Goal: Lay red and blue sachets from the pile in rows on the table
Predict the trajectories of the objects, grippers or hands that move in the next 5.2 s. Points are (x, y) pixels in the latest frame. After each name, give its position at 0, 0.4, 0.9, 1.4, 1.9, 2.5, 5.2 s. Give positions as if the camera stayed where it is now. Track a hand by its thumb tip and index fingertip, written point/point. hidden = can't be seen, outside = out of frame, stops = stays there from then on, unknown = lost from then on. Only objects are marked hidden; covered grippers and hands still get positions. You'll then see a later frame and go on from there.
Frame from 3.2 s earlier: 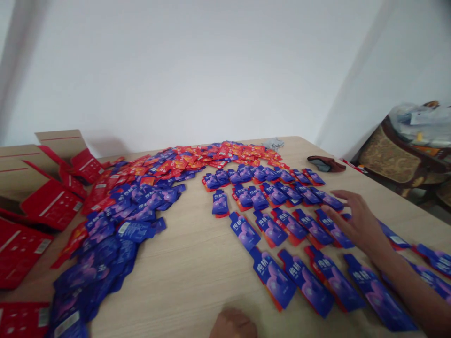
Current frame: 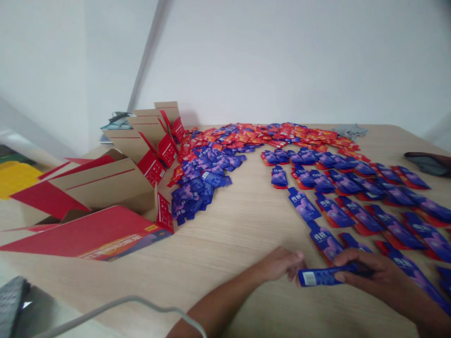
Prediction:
blue sachet: (324, 277) (316, 275) (299, 239) (298, 235) (325, 213) (303, 200) (301, 200)
left hand: (301, 254)/(301, 279) (310, 271)/(308, 287) (300, 244)/(291, 243) (292, 239)/(290, 243) (281, 233)/(289, 241) (283, 236)/(292, 245) unknown
right hand: (333, 271)/(336, 266) (326, 269)/(328, 266) (323, 241)/(320, 222) (303, 244)/(299, 244) (335, 219)/(332, 224) (309, 199)/(307, 198) (192, 171)/(199, 181)

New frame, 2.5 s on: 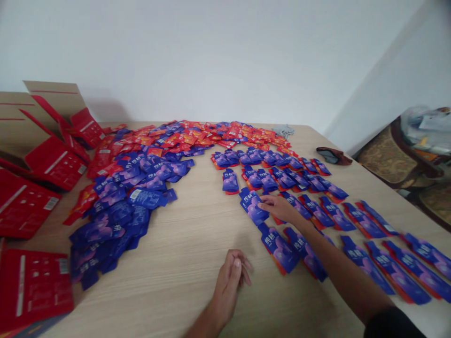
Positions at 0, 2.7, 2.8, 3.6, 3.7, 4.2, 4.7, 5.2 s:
blue sachet: hidden (87, 217) (100, 215) (277, 210) (271, 212) (260, 235) (244, 253) (238, 246)
right hand: (259, 205)/(257, 203) (88, 210)/(107, 221) (101, 206)/(119, 217) (279, 205)/(274, 205) (271, 206)/(266, 203) (267, 233)/(255, 224) (257, 259)/(248, 262) (245, 259)/(242, 257)

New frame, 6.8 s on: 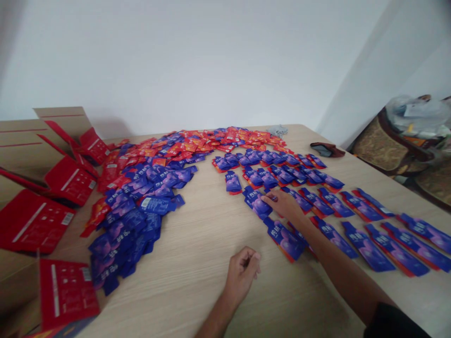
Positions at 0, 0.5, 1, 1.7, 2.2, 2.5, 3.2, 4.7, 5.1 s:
blue sachet: (159, 205) (159, 205) (159, 205) (156, 211) (172, 206) (219, 223) (268, 278) (286, 201) (283, 201)
left hand: (259, 253)/(257, 266) (262, 256)/(259, 271) (275, 282)/(275, 278) (273, 265)/(269, 255) (269, 277)/(260, 286) (247, 249)/(252, 265) (265, 277)/(271, 267) (257, 252)/(253, 260) (255, 251)/(253, 260)
right hand: (264, 197)/(266, 199) (260, 208)/(259, 204) (168, 252)/(164, 241) (166, 210)/(172, 204) (176, 204)/(180, 203) (225, 209)/(227, 211) (271, 250)/(266, 247) (294, 203)/(291, 200) (290, 202)/(286, 200)

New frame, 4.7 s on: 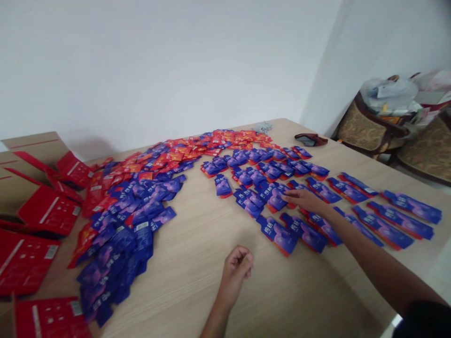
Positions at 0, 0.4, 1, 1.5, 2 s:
right hand: (283, 197)/(280, 195) (279, 197)/(277, 196) (281, 198)/(279, 195) (281, 198)/(280, 196) (274, 213)/(273, 204)

